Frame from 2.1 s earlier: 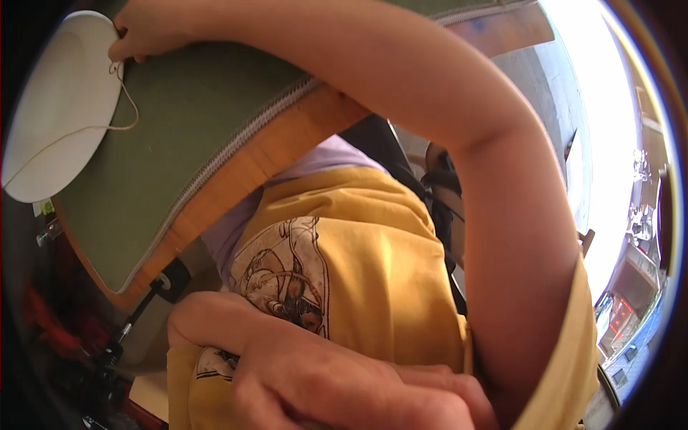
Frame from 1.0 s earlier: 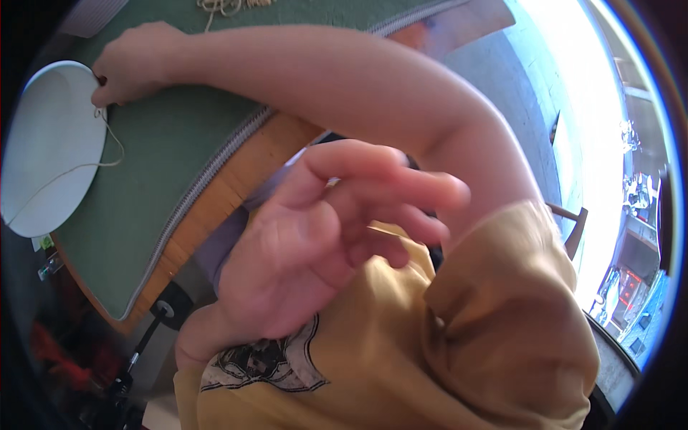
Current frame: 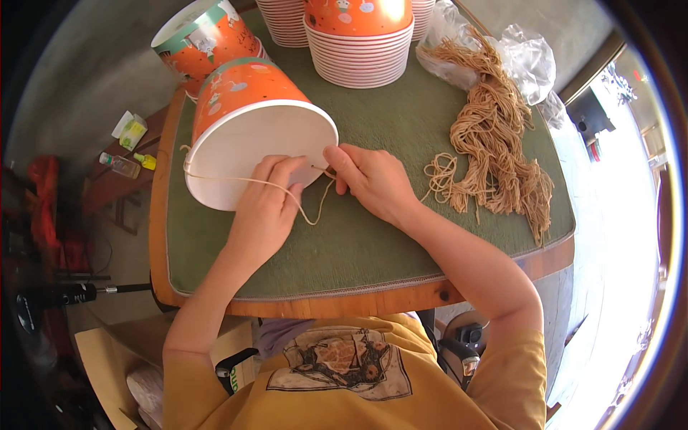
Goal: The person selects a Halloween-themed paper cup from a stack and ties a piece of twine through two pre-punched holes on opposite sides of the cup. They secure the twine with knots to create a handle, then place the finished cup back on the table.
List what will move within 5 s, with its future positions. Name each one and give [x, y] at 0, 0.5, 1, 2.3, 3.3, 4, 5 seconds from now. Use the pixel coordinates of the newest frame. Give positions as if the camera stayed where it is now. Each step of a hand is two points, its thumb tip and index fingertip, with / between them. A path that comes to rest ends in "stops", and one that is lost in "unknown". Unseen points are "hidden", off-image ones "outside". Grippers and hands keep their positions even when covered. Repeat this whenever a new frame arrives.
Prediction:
orange Halloween paper cup: [256, 131] [258, 130] [273, 125] [288, 119] stops
piece of tan twine: [274, 185] [269, 203] [274, 219] [287, 188] [287, 195] [284, 200] [284, 200]
left hand: [294, 186]/[302, 161] [313, 168]/[308, 163] [325, 175]/[321, 169] [344, 176]/[342, 171] [335, 163]/[343, 165] [343, 167]/[342, 167] [335, 173]/[335, 168]
right hand: [329, 150]/[335, 173] [332, 188]/[340, 178] [339, 201]/[340, 193] [356, 164]/[345, 147] [357, 180]/[359, 170] [358, 188]/[354, 174] [352, 183]/[352, 173]

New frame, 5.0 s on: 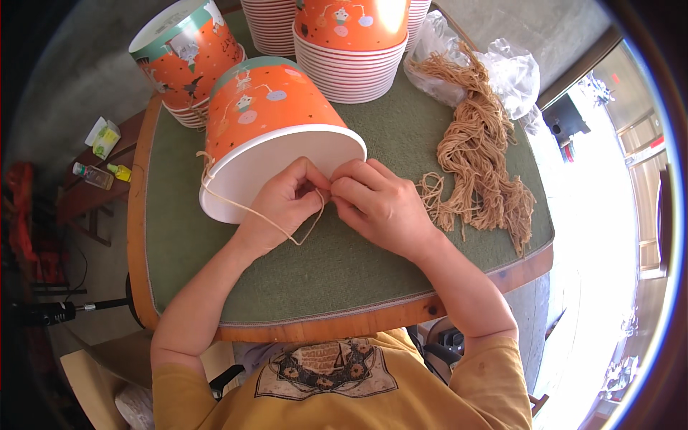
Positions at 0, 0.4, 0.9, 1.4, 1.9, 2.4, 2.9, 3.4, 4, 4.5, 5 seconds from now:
orange Halloween paper cup: [277, 135] [275, 137] [275, 135] [277, 129] [289, 116] [296, 119] [296, 119] [286, 116] [303, 114] [325, 119] [311, 125]
piece of tan twine: [271, 223] [269, 223] [269, 224] [274, 222] [278, 200] [287, 194] [288, 193] [276, 196] [278, 177] [317, 156] [294, 168]
left hand: [322, 193]/[322, 188] [326, 191]/[322, 190] [322, 193]/[318, 188] [318, 197]/[315, 184] [320, 183]/[312, 176] [323, 189]/[319, 178] [319, 191]/[322, 178] [320, 176]/[322, 175] [330, 181]/[331, 173] [360, 188]/[361, 172] [349, 178]/[349, 176]
right hand: [340, 204]/[341, 195] [341, 208]/[340, 200] [342, 208]/[341, 196] [344, 206]/[336, 191] [340, 197]/[333, 172] [341, 192]/[340, 181] [342, 198]/[339, 175] [336, 198]/[336, 188] [333, 178]/[333, 170] [346, 146]/[341, 142] [377, 190]/[369, 168]

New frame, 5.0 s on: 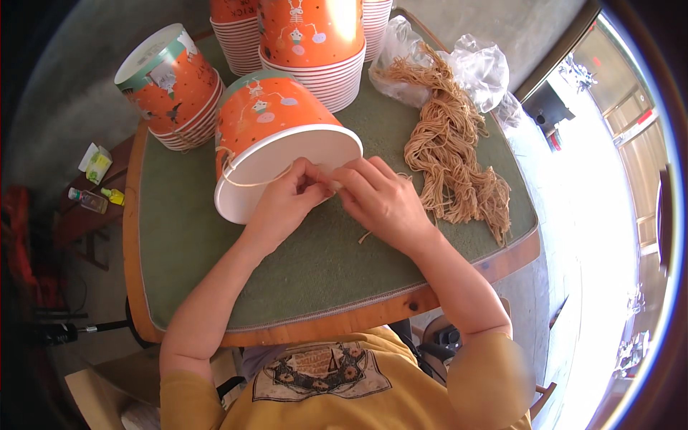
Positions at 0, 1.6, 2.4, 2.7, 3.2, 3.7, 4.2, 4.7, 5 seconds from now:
piece of tan twine: [269, 181] [264, 191] [258, 189] [257, 189] [250, 188] [264, 183] [266, 187] [266, 186] [260, 181]
left hand: [322, 186]/[322, 184] [324, 199]/[316, 194] [322, 194]/[317, 189] [323, 197]/[318, 187] [321, 191]/[315, 179] [322, 185]/[316, 178] [323, 190]/[316, 183] [319, 188]/[315, 189] [307, 175]/[304, 180]
right hand: [348, 195]/[336, 174] [343, 205]/[339, 192] [337, 208]/[335, 199] [342, 206]/[337, 193] [342, 203]/[335, 187] [337, 195]/[331, 176] [336, 197]/[337, 186] [341, 202]/[342, 189] [341, 205]/[339, 189]

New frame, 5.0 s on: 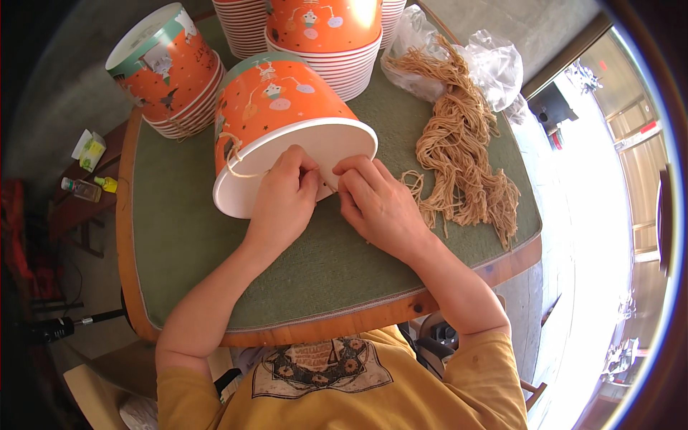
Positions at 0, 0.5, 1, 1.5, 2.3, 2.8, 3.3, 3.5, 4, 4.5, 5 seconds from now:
piece of tan twine: [262, 174] [259, 172] [258, 180] [267, 172] [277, 163] [297, 153] [289, 160] [290, 157] [298, 156] [308, 152] [294, 155]
left hand: [312, 168]/[309, 173] [312, 167]/[309, 170] [321, 175]/[317, 175] [323, 187]/[320, 181] [319, 197]/[318, 186] [320, 200]/[319, 191] [317, 188]/[313, 183] [312, 185]/[312, 181] [313, 193]/[313, 179] [309, 198]/[315, 188] [308, 193]/[306, 188]
right hand: [348, 202]/[347, 185] [349, 209]/[343, 192] [345, 213]/[342, 198] [342, 201]/[348, 190] [340, 203]/[334, 180] [335, 208]/[338, 189] [335, 199]/[335, 184] [328, 198]/[335, 191] stops

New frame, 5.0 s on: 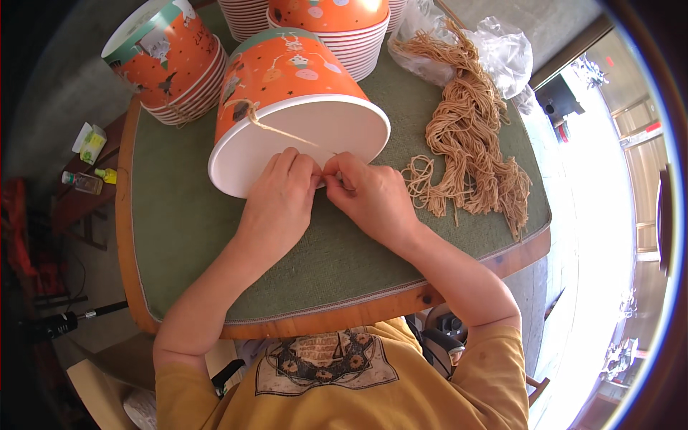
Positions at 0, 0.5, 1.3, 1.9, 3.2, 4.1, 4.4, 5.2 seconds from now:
piece of tan twine: [298, 139] [313, 134] [315, 135] [312, 134] [291, 140] [289, 145] [283, 148] [267, 158]
left hand: [313, 178]/[310, 172] [306, 185]/[309, 173] [315, 182]/[312, 174] [314, 181]/[313, 175] [302, 193]/[304, 179] [304, 185]/[301, 180] [300, 185]/[297, 180] [298, 183]/[298, 175]
right hand: [331, 182]/[336, 176] [332, 182]/[331, 179] [333, 180]/[334, 179] [332, 180]/[334, 178] [329, 185]/[329, 178] [336, 194]/[340, 181] [340, 199]/[344, 191] [329, 208]/[330, 203]

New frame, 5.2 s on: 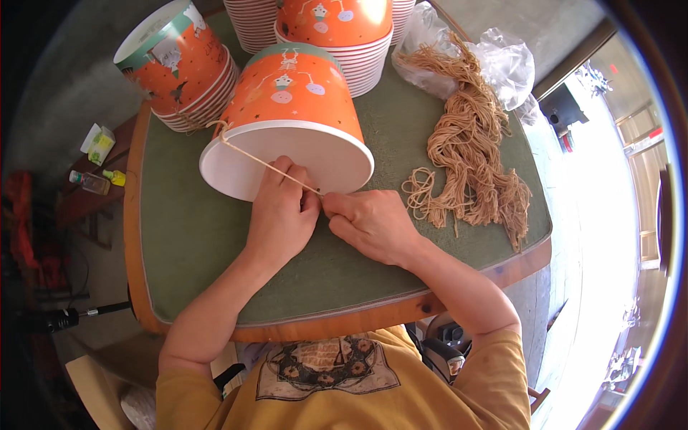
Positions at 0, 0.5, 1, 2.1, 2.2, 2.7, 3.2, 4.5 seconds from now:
orange Halloween paper cup: [288, 121] [286, 122] [299, 129] [291, 132] [291, 132] [266, 133] [230, 168] [143, 4]
piece of tan twine: [273, 168] [269, 168] [292, 178] [282, 173] [282, 171] [323, 200] [316, 126] hidden
left hand: [303, 192]/[303, 184] [304, 196]/[304, 188] [314, 201]/[308, 192] [315, 208]/[315, 192] [316, 207]/[316, 189] [286, 202]/[287, 181] [156, 202]/[152, 187] [98, 55]/[108, 45]
right hand: [332, 217]/[333, 212] [326, 218]/[326, 215] [335, 224]/[332, 217] [336, 225]/[340, 220] [336, 224]/[339, 219] [339, 227]/[327, 216] [350, 128]/[350, 119] outside

